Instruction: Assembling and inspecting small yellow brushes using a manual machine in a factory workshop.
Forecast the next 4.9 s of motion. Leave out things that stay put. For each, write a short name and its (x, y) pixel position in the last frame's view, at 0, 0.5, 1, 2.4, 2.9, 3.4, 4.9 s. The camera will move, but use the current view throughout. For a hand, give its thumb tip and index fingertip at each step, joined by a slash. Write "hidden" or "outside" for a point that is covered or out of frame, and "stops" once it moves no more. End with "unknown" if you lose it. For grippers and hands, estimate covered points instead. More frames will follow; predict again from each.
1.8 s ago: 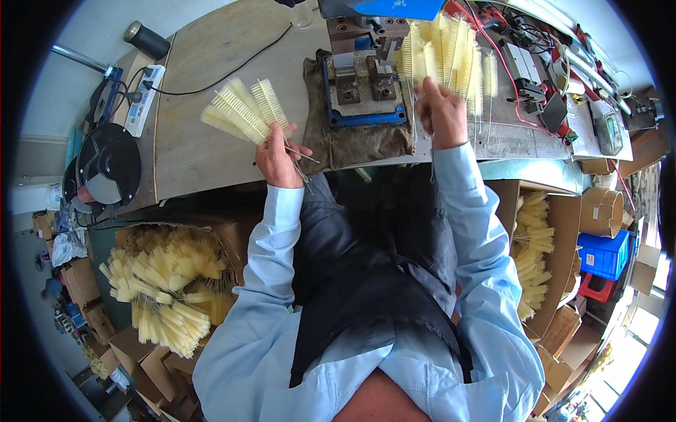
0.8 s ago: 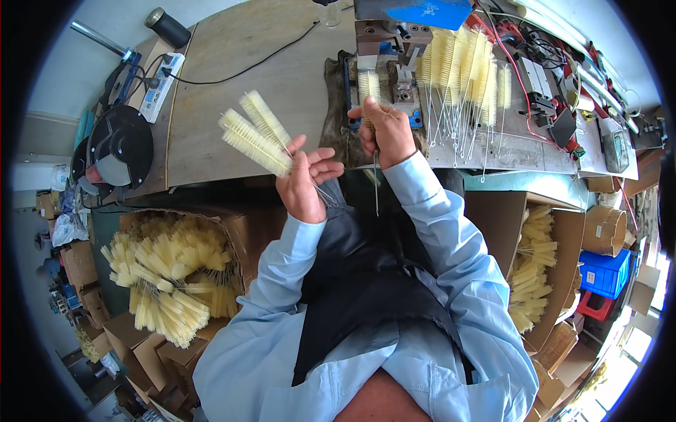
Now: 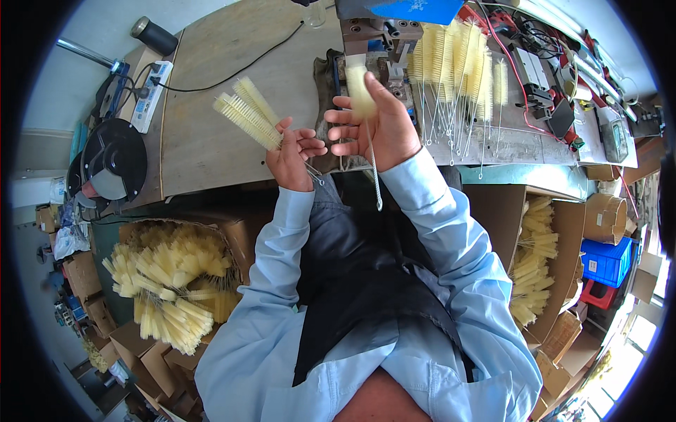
yellow wire-handled brush: (360, 95) (382, 99) (397, 91) (398, 92) (400, 92) (400, 91) hidden
yellow wire-handled brush: (258, 103) (258, 102) (259, 102) (262, 101) (265, 99) (268, 97) (364, 94)
yellow wire-handled brush: hidden hidden hidden hidden (249, 107) (252, 106) (265, 144)
yellow wire-handled brush: (249, 121) (250, 122) (251, 121) (253, 119) (250, 126) (253, 127) (268, 170)
left hand: (286, 129)/(290, 120) (287, 129)/(290, 121) (288, 129)/(291, 120) (289, 129)/(293, 119) (278, 128)/(295, 120) (280, 127)/(297, 120) (306, 169)/(324, 159)
right hand: (374, 77)/(337, 101) (386, 112)/(379, 121) (400, 101)/(393, 110) (401, 99)/(395, 112) (403, 99)/(396, 111) (404, 98)/(395, 111) (369, 103)/(356, 119)

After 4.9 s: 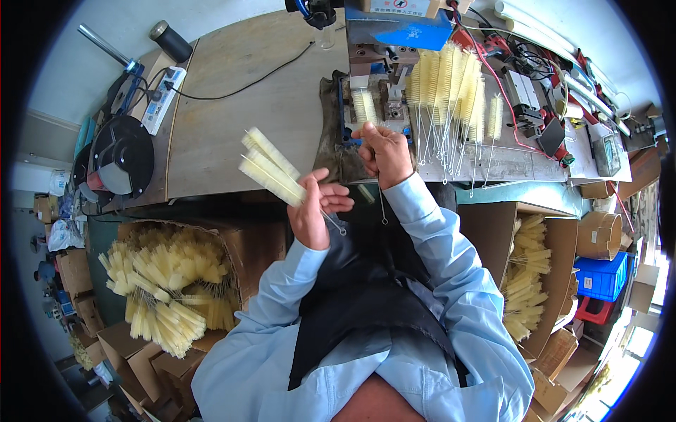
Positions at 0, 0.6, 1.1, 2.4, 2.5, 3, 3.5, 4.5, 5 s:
yellow wire-handled brush: (365, 113) (350, 92) (338, 110) (419, 100) (445, 80) hidden hidden hidden hidden
yellow wire-handled brush: (272, 154) (267, 118) (265, 119) (268, 110) (279, 109) (362, 118) (358, 109) (353, 113) (394, 109)
yellow wire-handled brush: (274, 178) (265, 125) (264, 126) (262, 131) (264, 134) (336, 151) (266, 144) (256, 133) (255, 132)
left hand: (309, 179)/(326, 172) (289, 133)/(303, 130) (290, 135)/(303, 131) (286, 135)/(298, 126) (290, 136)/(306, 129) (351, 165)/(368, 175) (294, 146)/(317, 147) (281, 136)/(299, 134) (281, 135)/(300, 135)
right hand: (369, 122)/(357, 136) (391, 91)/(349, 113) (350, 115)/(332, 132) (427, 108)/(411, 125) (444, 93)/(432, 108) (358, 134)/(353, 142) (363, 114)/(347, 134) (363, 119)/(350, 137) (402, 114)/(388, 130)

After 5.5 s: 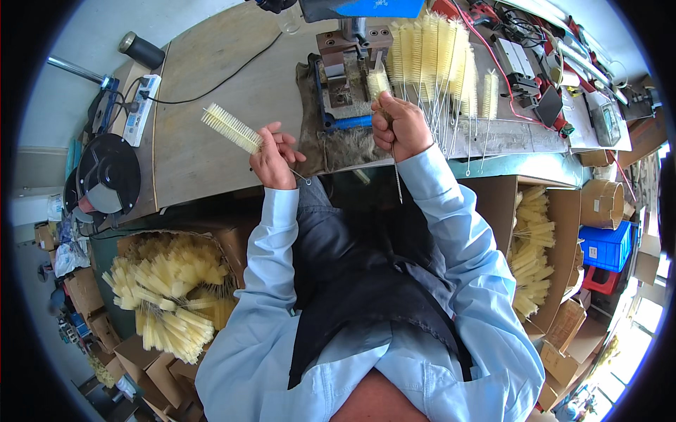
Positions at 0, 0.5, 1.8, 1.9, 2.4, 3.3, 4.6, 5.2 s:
yellow wire-handled brush: (379, 89) (436, 69) hidden hidden hidden hidden hidden hidden
yellow wire-handled brush: (233, 129) (234, 128) (332, 86) (334, 83) (332, 87) (376, 89) (425, 92) hidden
left hand: (260, 130)/(279, 125) (262, 129)/(281, 125) (270, 134)/(285, 133) (264, 130)/(277, 129) (265, 129)/(273, 130) (265, 131)/(273, 129) (270, 132)/(274, 129) (276, 135)/(277, 130)
right hand: (386, 91)/(375, 107) (437, 79)/(423, 94) (351, 68)/(328, 93) (366, 68)/(325, 98) (325, 82)/(307, 101) (386, 96)/(370, 113) (427, 109)/(423, 124) (488, 114)/(495, 115)

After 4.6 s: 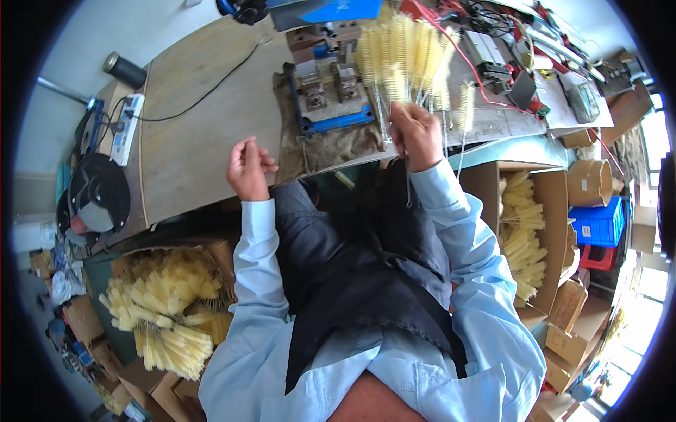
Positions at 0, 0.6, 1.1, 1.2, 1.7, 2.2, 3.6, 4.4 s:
yellow wire-handled brush: (466, 109) (465, 90) hidden hidden hidden hidden hidden hidden
large bundle of yellow brushes: (404, 62) (404, 62) (409, 60) (409, 57) (401, 45) (405, 32) (430, 79) (426, 74)
left hand: (252, 141)/(255, 138) (257, 143)/(258, 138) (406, 113)/(378, 88) (407, 93)/(374, 77) (387, 51)/(390, 54) (411, 49)/(415, 58) (400, 37)/(397, 43) (384, 101)/(378, 97)
right hand: (400, 104)/(397, 120) (462, 104)/(469, 105) (441, 53)/(449, 57) (426, 59)/(444, 60) (391, 84)/(419, 68) (404, 67)/(424, 62) (435, 124)/(458, 99) (424, 110)/(442, 102)

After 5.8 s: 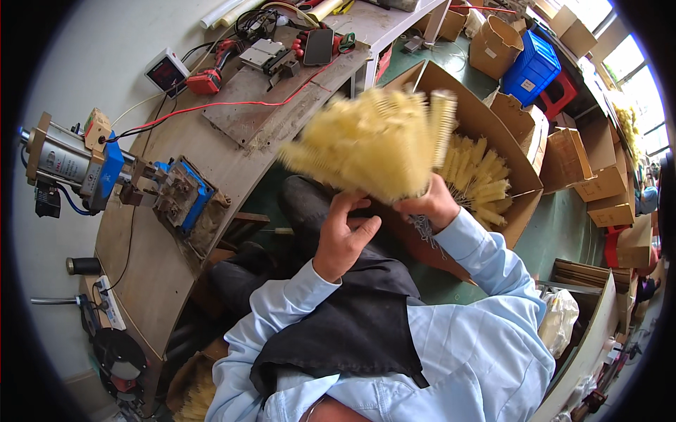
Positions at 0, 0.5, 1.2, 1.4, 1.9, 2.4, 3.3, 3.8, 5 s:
large bundle of yellow brushes: (375, 148) (419, 115) (419, 112) (405, 105) stops
left hand: (377, 221)/(368, 196) (336, 229)/(335, 222) (340, 231)/(342, 228) (339, 232)/(341, 228) (336, 223)/(340, 223) (280, 254)/(281, 253) (297, 244)/(294, 242) (304, 246)/(300, 244) (314, 256)/(308, 253)
right hand: (399, 204)/(394, 186) (401, 131)/(428, 135) (414, 117)/(425, 128) (423, 113)/(445, 100) (413, 125)/(418, 119) (417, 95)/(420, 86) (305, 83)/(299, 81) (309, 78)/(300, 76) (305, 82)/(298, 79)

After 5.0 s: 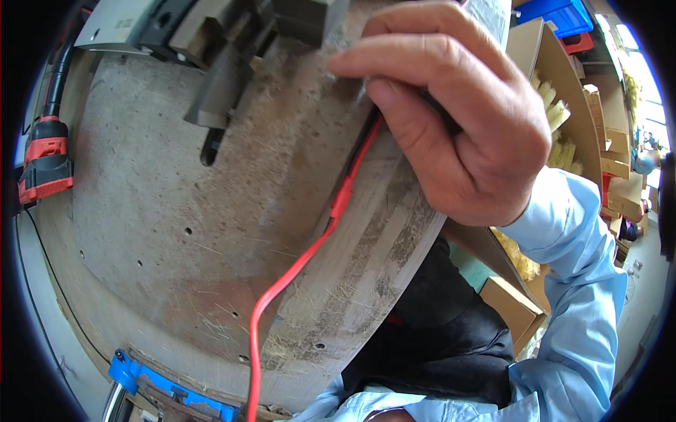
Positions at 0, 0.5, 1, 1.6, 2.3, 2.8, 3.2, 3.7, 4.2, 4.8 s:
left hand: (326, 250)/(317, 246) (305, 265)/(295, 258) (281, 252)/(261, 247) (291, 252)/(276, 247) (288, 261)/(273, 254) (290, 260)/(275, 255) (291, 258)/(277, 254) (288, 253)/(277, 252) (281, 241)/(273, 242) (278, 243)/(275, 247)

